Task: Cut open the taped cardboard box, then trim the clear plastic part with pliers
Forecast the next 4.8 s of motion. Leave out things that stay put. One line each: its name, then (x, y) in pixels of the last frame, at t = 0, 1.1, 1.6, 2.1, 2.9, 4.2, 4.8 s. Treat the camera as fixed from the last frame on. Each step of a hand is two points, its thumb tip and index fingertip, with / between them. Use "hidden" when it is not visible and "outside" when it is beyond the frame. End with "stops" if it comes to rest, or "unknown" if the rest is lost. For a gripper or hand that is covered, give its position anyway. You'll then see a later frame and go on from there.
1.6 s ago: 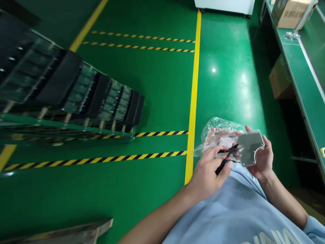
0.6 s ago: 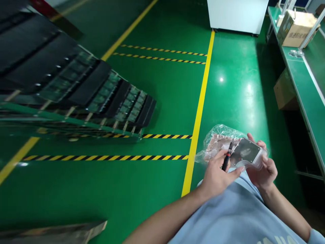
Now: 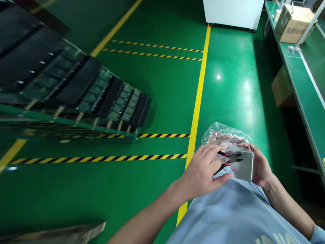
clear plastic part: (242, 165) (234, 159) (234, 158) (236, 157) (235, 157) hidden hidden
left hand: (231, 171)/(222, 168) (230, 166)/(222, 172) (230, 166)/(223, 171) (231, 168)/(225, 173) (221, 163)/(220, 183) (231, 166)/(225, 173) (232, 166)/(227, 174)

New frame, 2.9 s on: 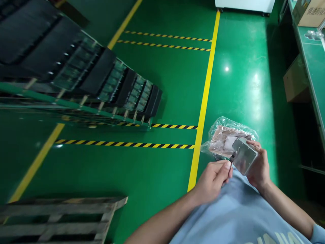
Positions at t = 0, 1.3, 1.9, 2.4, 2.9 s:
red and black cutting pliers: (231, 160) (240, 159) (241, 160) (239, 159) (244, 164)
clear plastic part: (244, 157) hidden hidden (250, 159) (252, 159)
left hand: (229, 162)/(228, 181) (240, 165)/(233, 172) (241, 166)/(235, 172) (241, 165)/(233, 170) (244, 169)/(236, 175)

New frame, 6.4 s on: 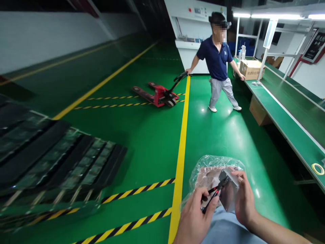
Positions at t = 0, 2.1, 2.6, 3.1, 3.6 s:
red and black cutting pliers: (214, 194) hidden hidden (215, 180) (219, 179)
clear plastic part: hidden (225, 186) (223, 187) (232, 188) (228, 182)

